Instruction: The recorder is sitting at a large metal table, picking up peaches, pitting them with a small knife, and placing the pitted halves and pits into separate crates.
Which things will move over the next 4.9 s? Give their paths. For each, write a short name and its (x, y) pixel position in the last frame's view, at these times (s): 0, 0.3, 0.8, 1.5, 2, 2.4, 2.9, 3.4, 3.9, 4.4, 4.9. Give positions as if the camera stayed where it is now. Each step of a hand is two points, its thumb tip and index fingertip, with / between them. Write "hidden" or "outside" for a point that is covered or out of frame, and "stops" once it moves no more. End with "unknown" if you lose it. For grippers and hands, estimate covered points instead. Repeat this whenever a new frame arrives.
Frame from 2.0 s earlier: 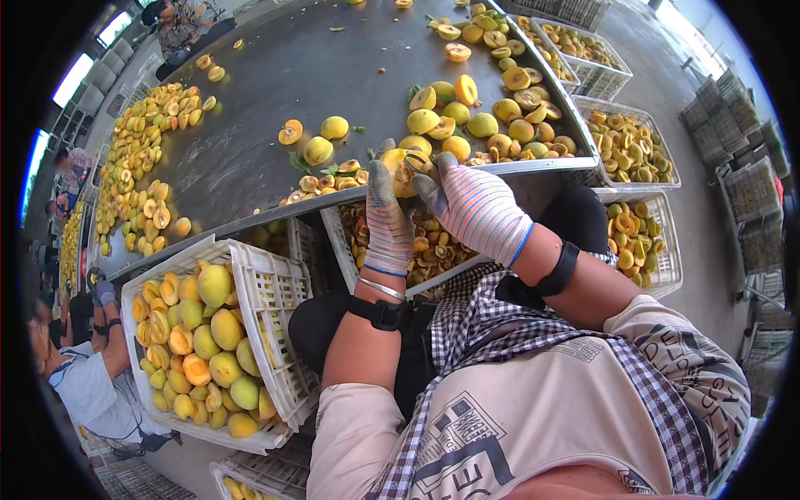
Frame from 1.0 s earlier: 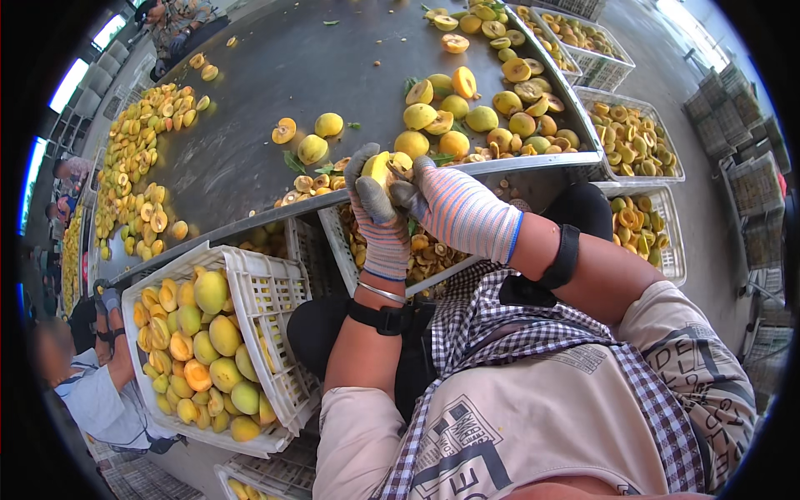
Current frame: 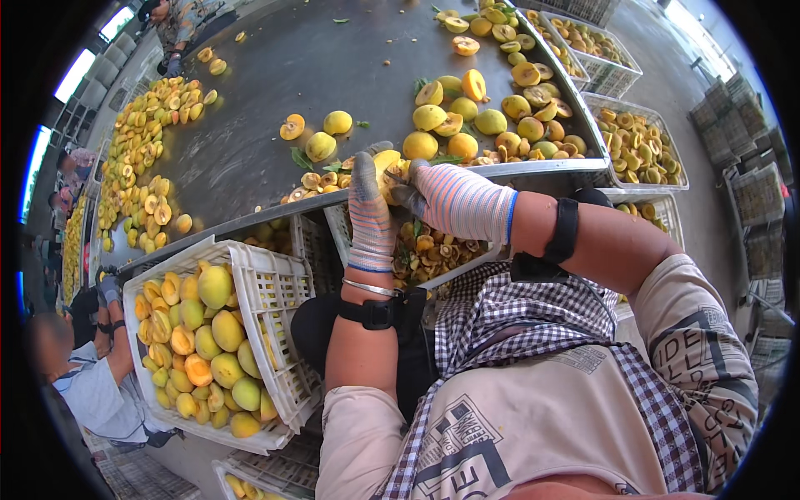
small pitting knife: (398, 177) (394, 181) (404, 188) (405, 186) (405, 191) (424, 211) (421, 183) (448, 250) (456, 226) stops
yellow peach half: (390, 170) (386, 174) (402, 173) (403, 171) (405, 171) (393, 171) (391, 185) (429, 140) hidden hidden hidden
yellow peach half: (420, 146) (420, 146) (420, 146) (420, 146) (420, 146) (420, 146) (420, 146) (419, 141) (418, 137) (410, 131) (425, 234)
left hand: (354, 153)/(388, 149) (349, 169)/(379, 152) (378, 157)/(403, 158) (386, 153)/(406, 155) (383, 158)/(407, 159) (371, 166)/(390, 153) (366, 157)/(383, 159) (416, 124)/(411, 120) (445, 136)/(409, 119) (404, 128)/(398, 121) (393, 217)/(423, 219)
right hand: (408, 197)/(419, 186) (392, 206)/(406, 199) (405, 210)/(419, 200) (403, 200)/(421, 204) (405, 205)/(425, 205) (397, 191)/(414, 223) (436, 200)/(445, 184) (455, 269)/(458, 255) (449, 236)/(452, 231) (449, 235)/(453, 227) (456, 233)/(457, 229)

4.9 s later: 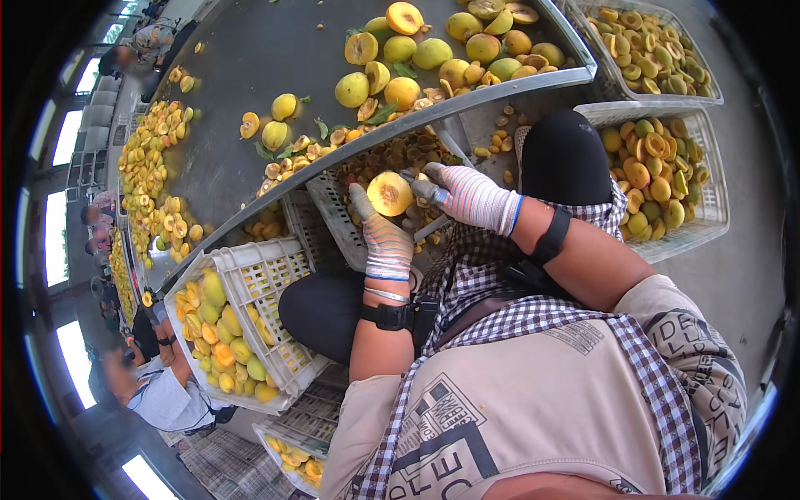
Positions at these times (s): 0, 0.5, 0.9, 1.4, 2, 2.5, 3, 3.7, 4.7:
small pitting knife: (419, 180) (414, 192) (415, 200) (418, 196) (420, 199) (427, 203) (436, 217) (435, 177) (426, 193)
yellow peach half: (389, 194) (402, 193) (404, 193) (408, 188) (414, 188) (417, 190) (402, 187) (377, 209) hidden
left hand: (349, 186)/(389, 176) (371, 179)/(405, 172) (377, 178)/(407, 176) (383, 182)/(400, 171) (393, 179)/(415, 178) (400, 180)/(418, 175) (388, 191)/(395, 174) (350, 197)/(371, 191) (365, 95)/(344, 73)
right hand: (418, 188)/(428, 179) (431, 209)/(438, 190) (423, 213)/(436, 200) (410, 194)/(425, 203) (422, 213)/(436, 211) (415, 199)/(435, 227) (411, 190)/(422, 221) (452, 213)/(449, 192) (424, 201)/(440, 178)

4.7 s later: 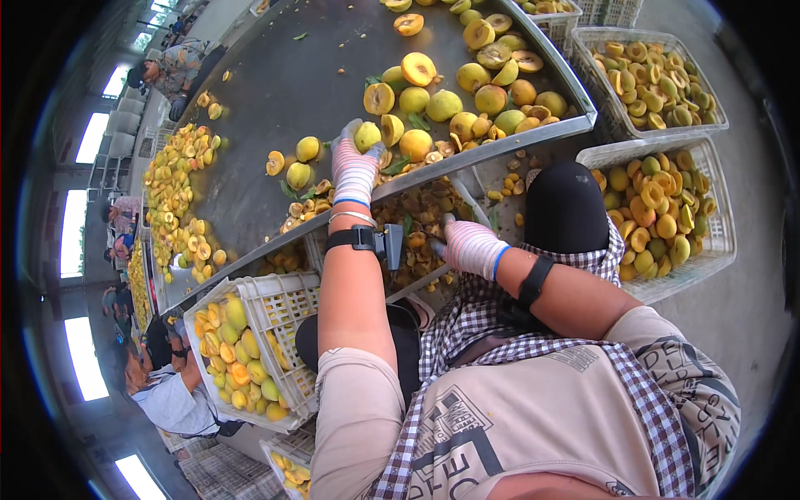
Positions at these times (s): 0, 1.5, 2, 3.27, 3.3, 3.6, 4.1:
small pitting knife: (438, 237) (423, 213) (430, 212) (430, 206) (429, 205) (429, 232) (426, 237)
yellow-green peach half: (366, 136) (415, 228) (427, 234) (411, 233) (409, 233) (408, 238) (412, 233)
left hand: (383, 143)/(363, 121) (407, 225)/(411, 213) (420, 231)/(421, 218) (399, 225)/(416, 216) (398, 224)/(414, 217) (391, 222)/(405, 216) (381, 229)/(402, 212)
right hand: (436, 246)/(451, 224) (420, 252)/(416, 215) (422, 253)/(420, 226) (423, 238)/(429, 215) (424, 236)/(432, 214) (430, 240)/(448, 234) (435, 245)/(449, 233)

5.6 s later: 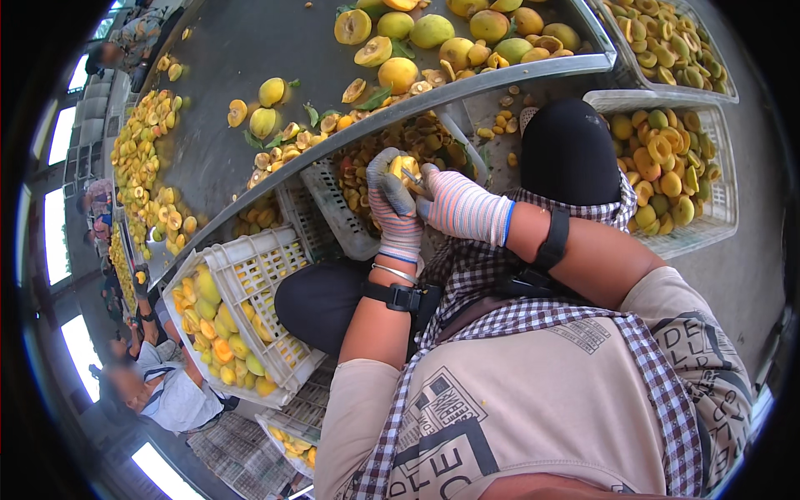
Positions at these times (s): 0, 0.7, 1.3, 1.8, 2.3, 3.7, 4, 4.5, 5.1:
small pitting knife: (414, 179) (417, 190) (414, 186) (419, 190) (419, 191) (422, 194) (423, 200) (415, 195) (406, 201)
yellow-green peach half: (402, 171) (409, 174) (411, 177) (415, 174) (415, 174) (413, 178) (418, 180) (407, 186) (393, 190)
left hand: (387, 174)/(394, 155) (386, 163)/(407, 156) (379, 165)/(408, 159) (398, 159)/(417, 162) (396, 159)/(417, 162) (386, 166)/(411, 165) (399, 162)/(422, 167) (381, 172)/(404, 160) (358, 183)/(380, 168)
right hand: (419, 205)/(431, 183) (427, 211)/(434, 192) (418, 215)/(430, 208) (427, 217)/(433, 201) (425, 216)/(433, 205) (428, 227)/(433, 225) (441, 224)/(442, 212) (414, 207)/(423, 223) (406, 224)/(410, 229)

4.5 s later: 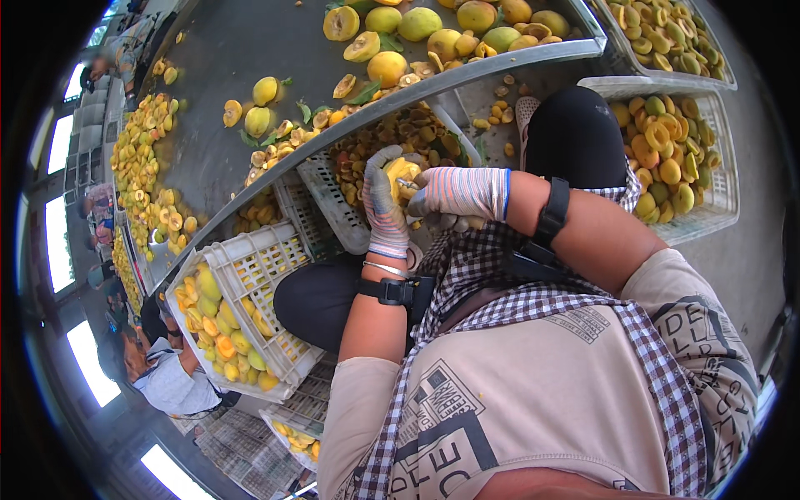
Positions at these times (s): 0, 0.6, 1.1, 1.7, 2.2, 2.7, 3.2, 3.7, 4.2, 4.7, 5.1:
small pitting knife: (409, 186) (400, 193) (401, 180) (405, 174) (409, 174) (413, 174) (418, 174) (403, 128) (437, 98) (429, 94) (426, 98)
yellow-green peach half: (401, 177) (387, 182) (315, 173) (385, 170) hidden hidden hidden hidden hidden hidden hidden
yellow peach half: (259, 121) (259, 121) (259, 121) (259, 121) (259, 121) (254, 118) (253, 116) (302, 156) (407, 138) (405, 134) (409, 145)
left hand: (374, 164)/(397, 153) (352, 177)/(375, 161) (295, 182)/(301, 154) (397, 159)/(390, 156) (310, 152)/(279, 155) (272, 115)/(246, 114) (233, 120)/(258, 96) (302, 148)/(300, 123) (414, 127)/(393, 113) (411, 129)/(398, 126) (412, 138)/(392, 122)
right hand: (408, 198)/(418, 215) (400, 216)/(405, 221) (406, 200)/(411, 185) (419, 191)/(417, 173) (437, 190)/(441, 176) (435, 203)/(437, 185) (418, 185)/(430, 160) (400, 143)/(404, 132) (418, 105)/(405, 118) (410, 106)/(403, 116) (406, 114)/(410, 122)

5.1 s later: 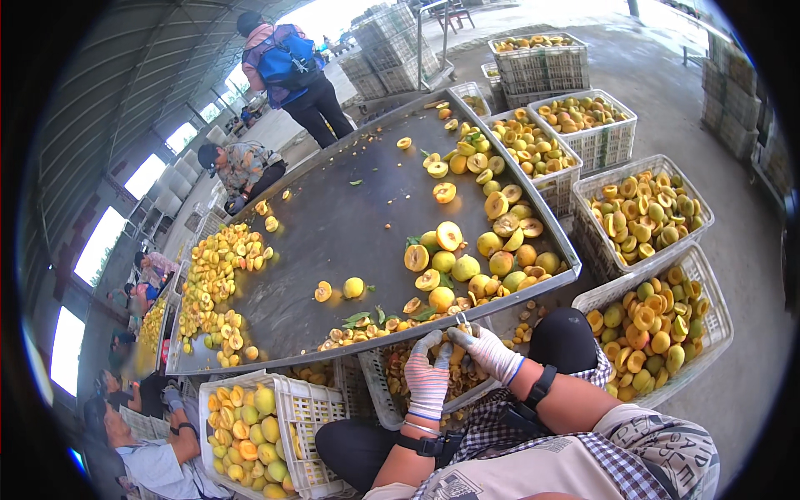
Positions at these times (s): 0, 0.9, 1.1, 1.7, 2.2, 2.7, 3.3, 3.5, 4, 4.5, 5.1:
small pitting knife: (462, 321) (449, 337) (447, 341) (444, 347) (439, 358) (441, 359) (444, 364) (444, 369) (452, 370) (443, 373) (447, 386)
yellow peach half: (448, 350) (420, 355) (421, 358) (417, 361) (426, 358) (434, 356) (438, 360) (438, 361) (449, 359) (440, 362) (427, 364)
left hand: (450, 347)/(439, 335) (425, 353)/(417, 344) (412, 352)/(415, 341) (393, 352)/(417, 345) (402, 353)/(425, 342) (419, 354)/(432, 347) (419, 349)/(441, 349) (425, 348)/(445, 351) (430, 349)/(446, 355) (427, 348)/(445, 353) (403, 359)/(427, 353)
right hand: (449, 331)/(450, 337) (443, 348)/(450, 344) (445, 356)/(453, 348) (442, 358)/(454, 343) (442, 368)/(454, 359) (451, 376)/(459, 362) (448, 378)/(458, 367) (449, 382)/(460, 371) (444, 383)/(454, 381) (444, 382)/(454, 380) (430, 362)/(444, 387)

